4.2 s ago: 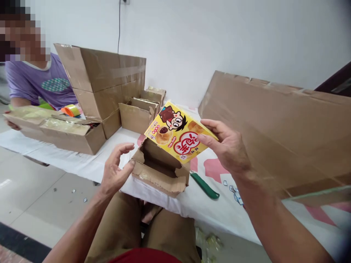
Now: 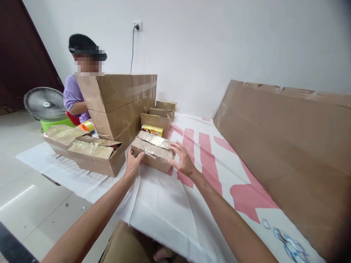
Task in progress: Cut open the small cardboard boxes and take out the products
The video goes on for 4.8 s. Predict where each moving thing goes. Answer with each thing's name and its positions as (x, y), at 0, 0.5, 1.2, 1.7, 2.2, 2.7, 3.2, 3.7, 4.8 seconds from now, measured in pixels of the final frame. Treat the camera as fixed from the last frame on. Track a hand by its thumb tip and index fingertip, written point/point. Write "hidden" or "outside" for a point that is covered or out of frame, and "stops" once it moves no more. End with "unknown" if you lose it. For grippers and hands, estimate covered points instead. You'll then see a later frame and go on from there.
small cardboard box with torn corrugated flap: (154, 151) (149, 140) (145, 139) stops
small taped cardboard box: (96, 156) (96, 156) (96, 156) (98, 159) (170, 200) (176, 202) (175, 201) stops
green utility knife: (242, 235) (242, 235) (242, 235) (242, 235) (242, 235) (219, 213) (227, 213) (182, 200) (231, 232)
left hand: (144, 151)/(135, 146) (149, 150)/(135, 144) (137, 179)/(140, 164) (81, 185)/(82, 171) (147, 187)/(148, 172) (153, 180)/(157, 175) (152, 181)/(158, 175) (151, 180)/(158, 178) (147, 193)/(141, 180)
right hand: (168, 160)/(167, 149) (164, 141)/(168, 134) (136, 156)/(138, 142) (112, 165)/(115, 140) (196, 220)/(188, 180) (221, 216)/(218, 208) (220, 217)/(209, 196) (184, 209)/(177, 197) (225, 218)/(219, 208)

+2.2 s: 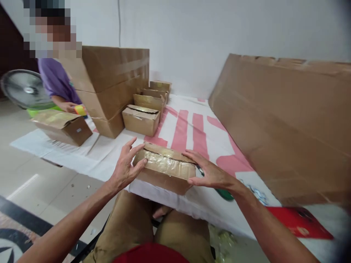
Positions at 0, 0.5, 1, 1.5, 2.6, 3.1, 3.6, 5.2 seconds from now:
small taped cardboard box: (165, 168) (170, 169) (169, 168) (167, 167) (167, 167) (168, 165) (166, 166) (175, 144)
green utility knife: (222, 192) (209, 178) (208, 172) (172, 168) (216, 190) (225, 202) stops
left hand: (143, 158)/(144, 147) (149, 153)/(153, 149) (148, 154)/(153, 149) (147, 153)/(154, 151) (145, 163)/(138, 155) (146, 165)/(142, 161) (144, 167)/(140, 170) (168, 151)/(155, 138)
right hand: (186, 180)/(181, 152) (209, 180)/(207, 175) (205, 175)/(198, 161) (176, 172)/(171, 165) (211, 179)/(207, 173) (198, 156)/(189, 145) (187, 149)/(185, 152) unknown

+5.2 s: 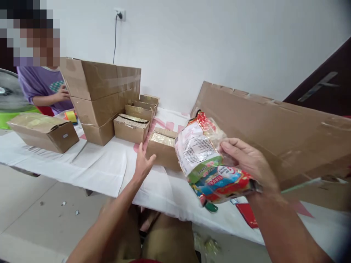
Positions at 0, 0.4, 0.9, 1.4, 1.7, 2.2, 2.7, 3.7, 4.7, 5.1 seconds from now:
clear and red rice cracker bag: hidden (160, 163) (151, 185) (150, 195) (149, 198) (149, 201) (138, 189) (126, 197) (118, 204) (115, 207)
left hand: (156, 155)/(145, 144) (163, 192)/(145, 165) (131, 192)/(141, 180) (130, 198)/(135, 183) (129, 198)/(134, 183) (123, 183)/(124, 181) (115, 172)/(114, 172) (112, 177)/(109, 182) (101, 195)/(97, 192) (99, 195)/(94, 193)

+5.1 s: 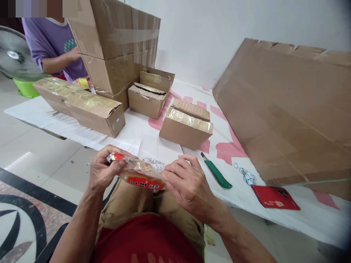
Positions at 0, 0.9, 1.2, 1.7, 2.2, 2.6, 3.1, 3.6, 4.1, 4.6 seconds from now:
small taped cardboard box: (186, 125) (186, 125) (186, 125) (186, 125) (186, 125) (186, 125) (186, 125) (192, 126) (193, 128) (170, 117)
clear and red rice cracker bag: (143, 172) (157, 130) (145, 109) (143, 105) (147, 103) (154, 95) (159, 89) stops
left hand: (124, 160)/(119, 158) (130, 138)/(124, 134) (139, 140)/(135, 136) (143, 129)/(135, 121) (154, 119)/(139, 109) (161, 109)/(147, 100) (164, 114)/(154, 107) (179, 117)/(170, 109) (175, 122)/(167, 117) (154, 121)/(148, 117)
right hand: (165, 180)/(161, 176) (165, 145)/(167, 143) (151, 122)/(154, 119) (151, 121)/(159, 113) (161, 149)/(158, 139) (160, 151)/(156, 141) (160, 148)/(155, 145) (224, 112)/(222, 114) (219, 126)/(212, 122) (188, 119)/(190, 110)

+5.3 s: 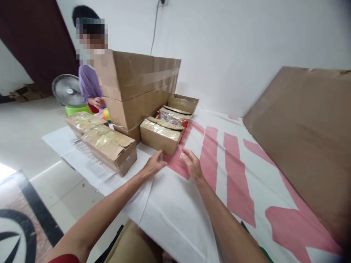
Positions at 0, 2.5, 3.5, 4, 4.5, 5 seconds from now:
small taped cardboard box: (110, 149) (187, 210) (191, 215) (190, 214) (190, 213) (191, 216)
green utility knife: outside outside (211, 216) (213, 212) (323, 262) (268, 259)
left hand: (167, 162)/(166, 152) (160, 189)/(161, 177) (160, 195)/(165, 175) (160, 196)/(164, 175) (162, 194)/(162, 173) (160, 206)/(154, 186)

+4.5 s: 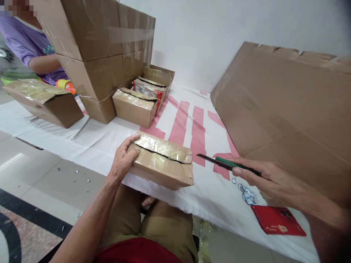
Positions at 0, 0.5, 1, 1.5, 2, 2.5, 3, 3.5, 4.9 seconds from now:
small taped cardboard box: (161, 161) (162, 161) (156, 163) (158, 167) (165, 159) (176, 149) (200, 147) stops
green utility knife: (230, 164) (208, 176) (210, 181) (213, 187) stops
red snack pouch: hidden hidden (155, 161) (155, 161) (152, 152) (256, 146) (234, 167) (157, 152) (147, 149)
left hand: (138, 150)/(138, 136) (136, 156)/(130, 145) (132, 164)/(123, 166) (132, 166)/(125, 168) (146, 168)/(139, 149) (163, 158)/(155, 143) (173, 194)/(162, 171) (132, 168)/(133, 154) (126, 159)/(126, 154)
right hand: (229, 167)/(220, 161) (208, 174)/(203, 167) (182, 176)/(170, 176) (171, 150)/(169, 140) (162, 156)/(168, 168) (274, 154)/(264, 158) (245, 177)/(236, 183) (223, 184)/(233, 154) (161, 163)/(158, 156)

